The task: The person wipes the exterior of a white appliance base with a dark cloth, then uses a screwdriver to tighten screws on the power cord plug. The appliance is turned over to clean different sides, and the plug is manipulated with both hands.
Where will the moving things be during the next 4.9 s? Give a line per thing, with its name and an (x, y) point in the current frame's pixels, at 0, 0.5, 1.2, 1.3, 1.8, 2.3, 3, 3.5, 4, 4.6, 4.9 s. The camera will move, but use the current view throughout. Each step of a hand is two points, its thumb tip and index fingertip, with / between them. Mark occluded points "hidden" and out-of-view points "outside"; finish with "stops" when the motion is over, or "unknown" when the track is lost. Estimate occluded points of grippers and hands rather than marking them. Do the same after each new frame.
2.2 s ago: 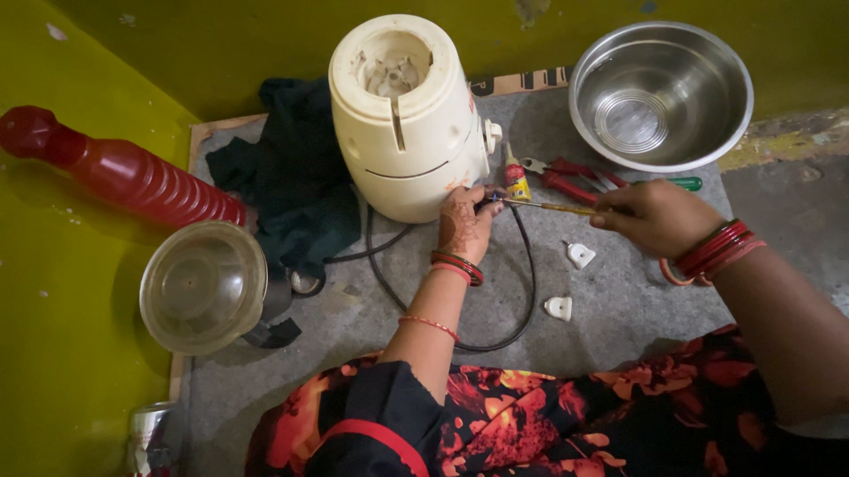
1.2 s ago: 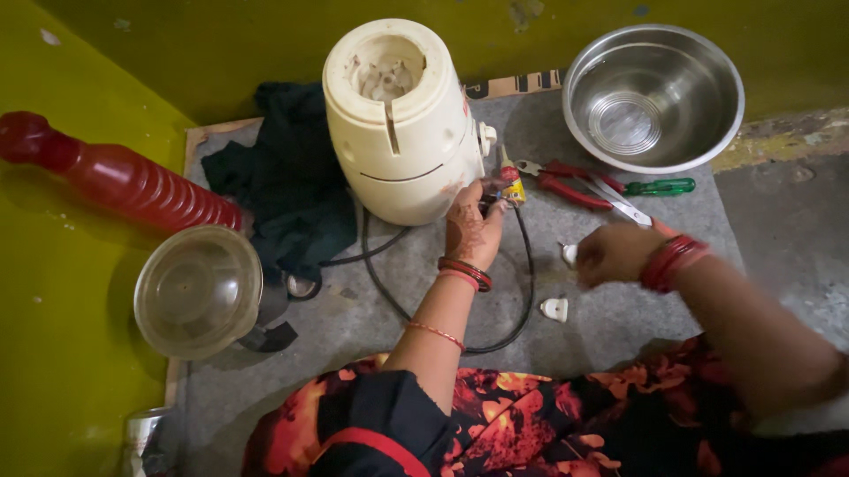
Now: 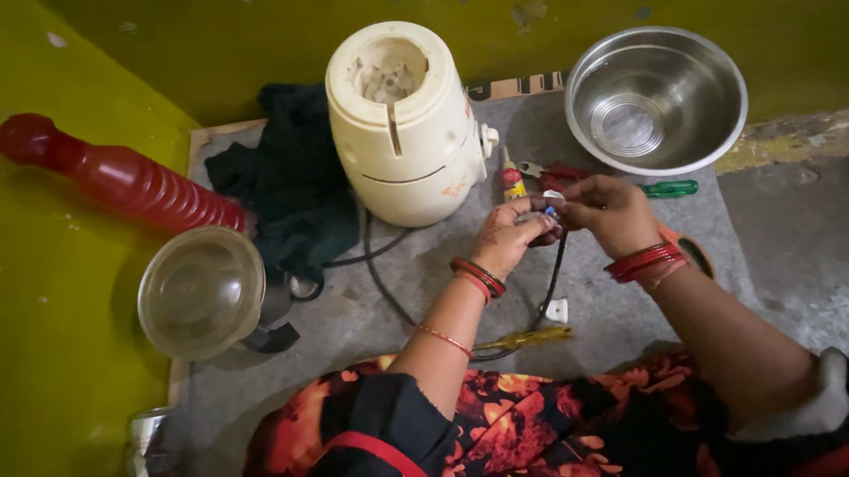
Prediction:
white plug casing half: (553, 197) (531, 206) (524, 203) (529, 203) (526, 199) (534, 205) (536, 199) (533, 200) (537, 204) (544, 218) (534, 208)
left hand: (547, 219)/(559, 205) (545, 213)/(549, 196) (535, 212)/(533, 193) (540, 209)/(538, 192) (525, 205)/(529, 188) (545, 217)/(542, 191) (546, 219)/(542, 183) (544, 217)/(541, 188) (542, 225)/(541, 196) (556, 233)/(556, 206) (545, 224)/(546, 192)
right hand: (566, 205)/(568, 196) (550, 221)/(552, 216) (545, 238)/(541, 219) (547, 239)/(545, 211) (549, 220)/(558, 202) (558, 212)/(554, 199) (567, 203)/(560, 190) (551, 232)/(543, 194) (569, 214)/(563, 188) (552, 208)/(560, 188) (566, 199)/(563, 189)

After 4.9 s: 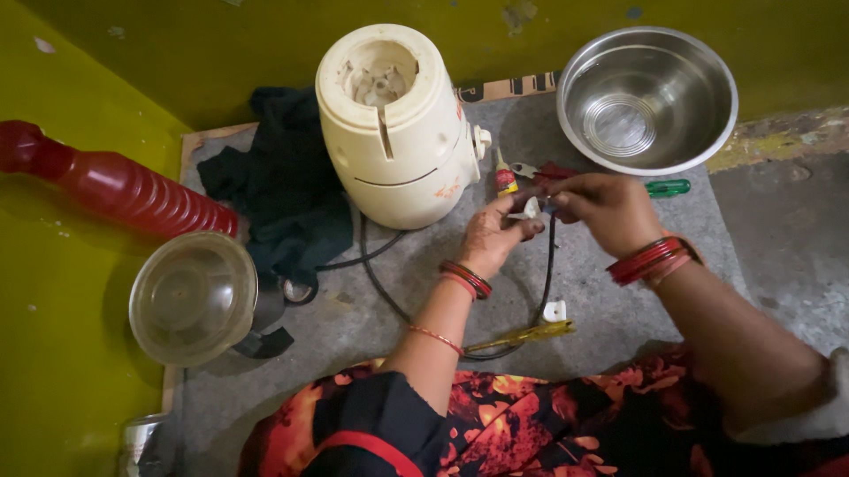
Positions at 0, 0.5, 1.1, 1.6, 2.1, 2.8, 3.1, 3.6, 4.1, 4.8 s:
black power cord with blue plug core: (549, 205) (544, 211) (541, 204) (544, 205) (542, 202) (514, 184) (482, 157) (522, 185) (540, 185) (547, 193)
white plug casing half: (528, 209) (533, 202) (537, 198) (538, 201) (537, 200) (509, 178) (475, 149) (517, 183) (534, 187) (535, 191)
left hand: (539, 224)/(541, 192) (531, 211)/(537, 194) (533, 215)/(534, 198) (536, 216)/(535, 200) (550, 211)/(540, 201) (510, 180)/(508, 173) (477, 155)/(477, 142) (525, 191)/(517, 183) (537, 203)/(533, 180) (541, 209)/(539, 176)
right hand: (560, 200)/(557, 190) (561, 206)/(555, 198) (560, 201)/(554, 192) (564, 198)/(557, 192) (559, 198)/(556, 191) (532, 264)/(528, 251) (542, 334)/(527, 327) (539, 223)/(544, 182) (549, 206)/(547, 175) (543, 207)/(549, 177)

